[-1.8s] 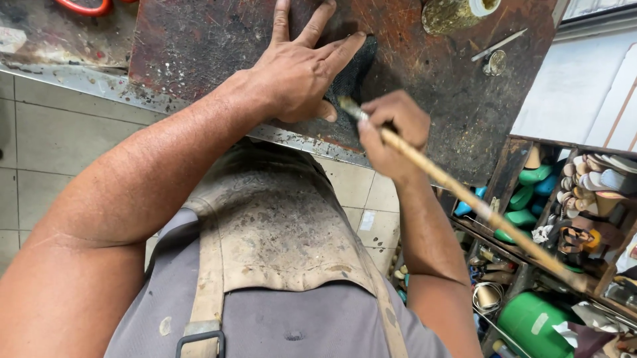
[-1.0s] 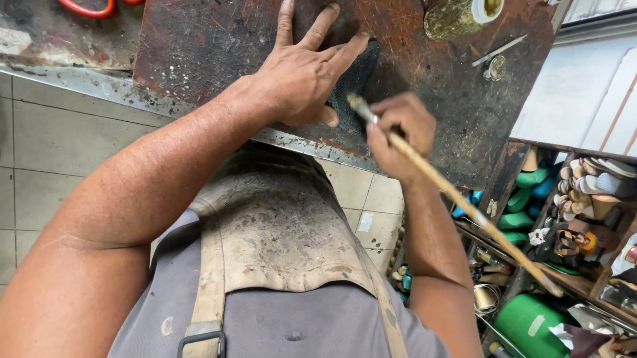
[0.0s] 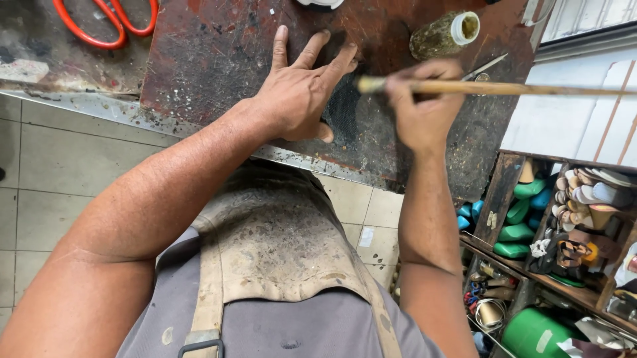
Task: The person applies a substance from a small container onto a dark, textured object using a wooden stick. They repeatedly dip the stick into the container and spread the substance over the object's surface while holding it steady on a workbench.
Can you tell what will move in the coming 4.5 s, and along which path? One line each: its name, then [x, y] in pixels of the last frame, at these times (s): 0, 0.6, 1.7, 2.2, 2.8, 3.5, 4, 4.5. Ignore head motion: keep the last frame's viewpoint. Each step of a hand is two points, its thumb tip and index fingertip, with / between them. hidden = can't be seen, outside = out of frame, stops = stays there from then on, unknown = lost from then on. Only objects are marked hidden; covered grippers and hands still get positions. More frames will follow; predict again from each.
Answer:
long wooden glue brush: [488, 88] [488, 93] [495, 88] [489, 108] [486, 149] [427, 195] [589, 149] outside
left hand: [327, 142]/[351, 43] [328, 142]/[352, 44] [328, 142]/[342, 36] [328, 142]/[344, 38] [330, 141]/[346, 38] [330, 141]/[346, 39] [345, 139]/[354, 50] [334, 128]/[353, 44]
right hand: [389, 75]/[411, 76] [382, 79]/[402, 79] [385, 66]/[397, 68] [382, 94]/[393, 95] [389, 136]/[393, 141] [366, 128]/[368, 135] [523, 112]/[525, 118] [514, 30]/[513, 27]

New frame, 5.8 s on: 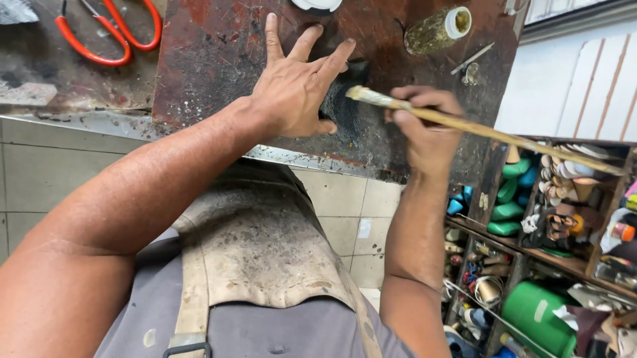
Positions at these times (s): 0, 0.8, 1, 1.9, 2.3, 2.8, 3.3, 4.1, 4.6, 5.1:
long wooden glue brush: [473, 127] [411, 180] [466, 118] [467, 81] [482, 80] [469, 82] [500, 71] [464, 91] [593, 44] [582, 9]
left hand: [334, 132]/[351, 39] [335, 132]/[348, 37] [330, 137]/[348, 40] [328, 138]/[342, 39] [329, 139]/[343, 40] [326, 136]/[346, 52] [330, 139]/[340, 54] [329, 138]/[345, 54] [324, 138]/[340, 61] [325, 140]/[346, 58]
right hand: [399, 110]/[415, 103] [355, 108]/[358, 113] [377, 79]/[380, 89] [382, 71]/[396, 77] [398, 61]/[409, 69] [368, 67]/[385, 74] [404, 48]/[414, 57] [384, 74]/[393, 78] [541, 34]/[544, 27] [510, 17]/[522, 12]

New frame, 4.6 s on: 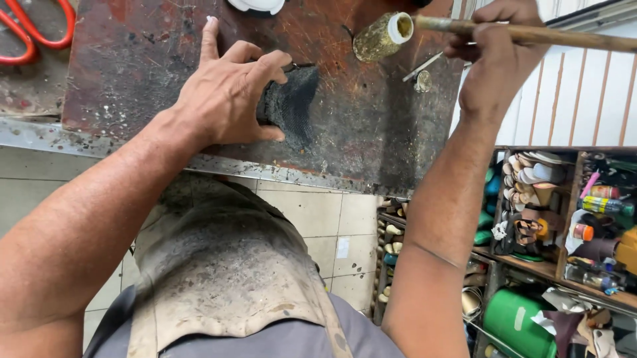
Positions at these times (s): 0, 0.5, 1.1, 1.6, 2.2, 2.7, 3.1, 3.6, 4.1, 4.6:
long wooden glue brush: [527, 34] [514, 3] [489, 79] [398, 88] [408, 94] [410, 107] [415, 132] [413, 123] [406, 124] [415, 132]
left hand: [276, 143]/[286, 59] [278, 144]/[291, 56] [283, 143]/[296, 54] [282, 143]/[297, 50] [284, 142]/[298, 51] [282, 141]/[296, 49] [283, 143]/[296, 50] stops
right hand: [480, 27]/[481, 19] [450, 14]/[459, 7] [498, 54]/[473, 53] [315, 101]/[321, 97] [318, 102]/[321, 105] [313, 111]/[316, 116] [318, 124]/[322, 130] [323, 126]/[326, 131] [305, 101]/[309, 108] [323, 127]/[325, 132]

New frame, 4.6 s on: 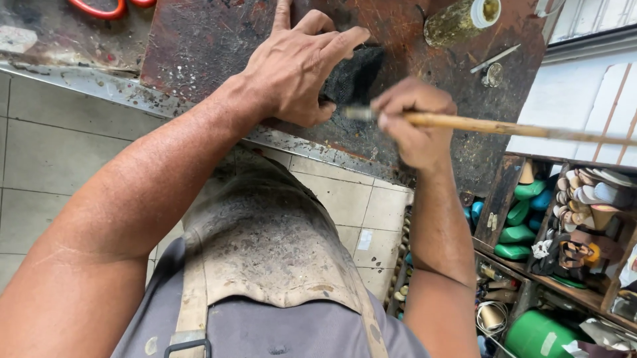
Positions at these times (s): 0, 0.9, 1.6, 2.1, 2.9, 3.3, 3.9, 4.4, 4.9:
long wooden glue brush: [483, 126] [466, 209] [475, 186] [468, 200] [462, 162] [477, 181] [467, 220] [495, 217] [491, 66]
dark textured shoe patch: [352, 82] [352, 82] [351, 83] [351, 80] [348, 74] [340, 75] [352, 79] [352, 79] [341, 83]
left hand: [331, 110]/[366, 29] [330, 110]/[362, 31] [330, 111]/[362, 34] [330, 110]/[363, 34] [324, 107]/[360, 28] [320, 105]/[353, 26] [326, 104]/[358, 32] [327, 107]/[359, 29] [319, 111]/[354, 15]
right hand: [379, 111]/[380, 116] [382, 141]/[384, 145] [375, 133]/[378, 139] [369, 142]/[371, 147] [360, 111]/[365, 116] [362, 122]/[366, 127] [382, 149]/[386, 154] [387, 159]/[390, 165] [374, 43]/[391, 42]

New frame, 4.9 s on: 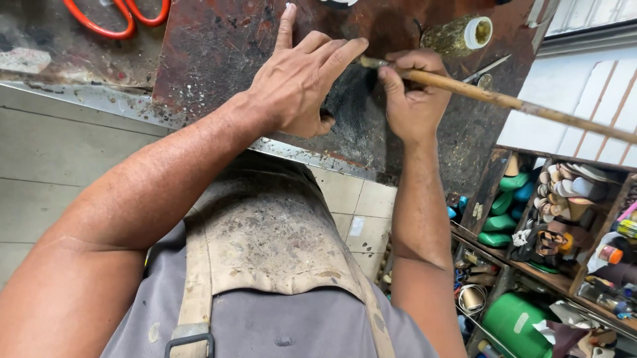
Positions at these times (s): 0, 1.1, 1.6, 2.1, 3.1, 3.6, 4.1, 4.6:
long wooden glue brush: [488, 96] [502, 126] [482, 137] [436, 212] [484, 232] [490, 192] [496, 141] [571, 171]
left hand: [326, 124]/[363, 39] [328, 126]/[364, 34] [327, 130]/[371, 40] [330, 103]/[366, 44] [339, 125]/[369, 46] [338, 127]/[369, 48] stops
right hand: [382, 67]/[398, 66] [400, 71]/[409, 80] [379, 116]/[382, 123] [357, 148]/[358, 154] [392, 178]/[394, 185] [394, 169]/[398, 174] [403, 105]/[413, 109] [511, 79]/[516, 84]

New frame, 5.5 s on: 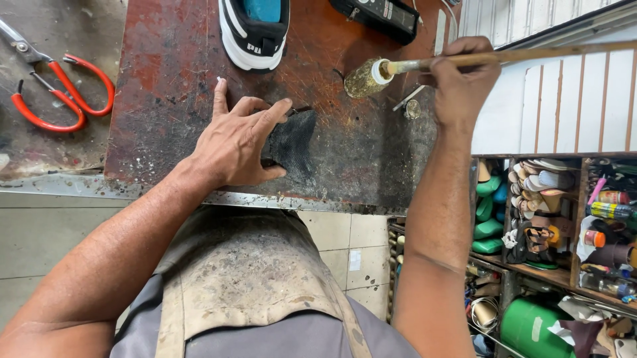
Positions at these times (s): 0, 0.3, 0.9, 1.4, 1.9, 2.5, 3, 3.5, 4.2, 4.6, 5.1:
long wooden glue brush: [498, 57] [493, 78] [413, 196] [417, 205] [420, 228] [413, 230] [412, 249] [417, 221] [435, 186] [403, 125] [355, 147]
dark textured shoe patch: [293, 142] [291, 142] [290, 144] [302, 155] [301, 149] [302, 150] [300, 151] [301, 149] [309, 148] [279, 147] [242, 141]
left hand: [281, 176]/[288, 100] [280, 176]/[287, 101] [279, 174]/[289, 98] [281, 175]/[289, 105] [279, 169]/[290, 110] [279, 168]/[295, 115] [277, 166]/[293, 113] [271, 162]/[294, 112] [291, 162]/[295, 113] [258, 145]/[241, 112] [191, 131]/[216, 114]
right hand: [434, 58]/[443, 53] [447, 64]/[452, 71] [333, 185]/[339, 185] [334, 184]/[336, 186] [335, 187]/[339, 188] [328, 189]/[329, 191] [324, 202]/[325, 208] [320, 187]/[321, 193] [370, 197]/[378, 196] [378, 175]/[392, 149] [413, 115]/[420, 107]

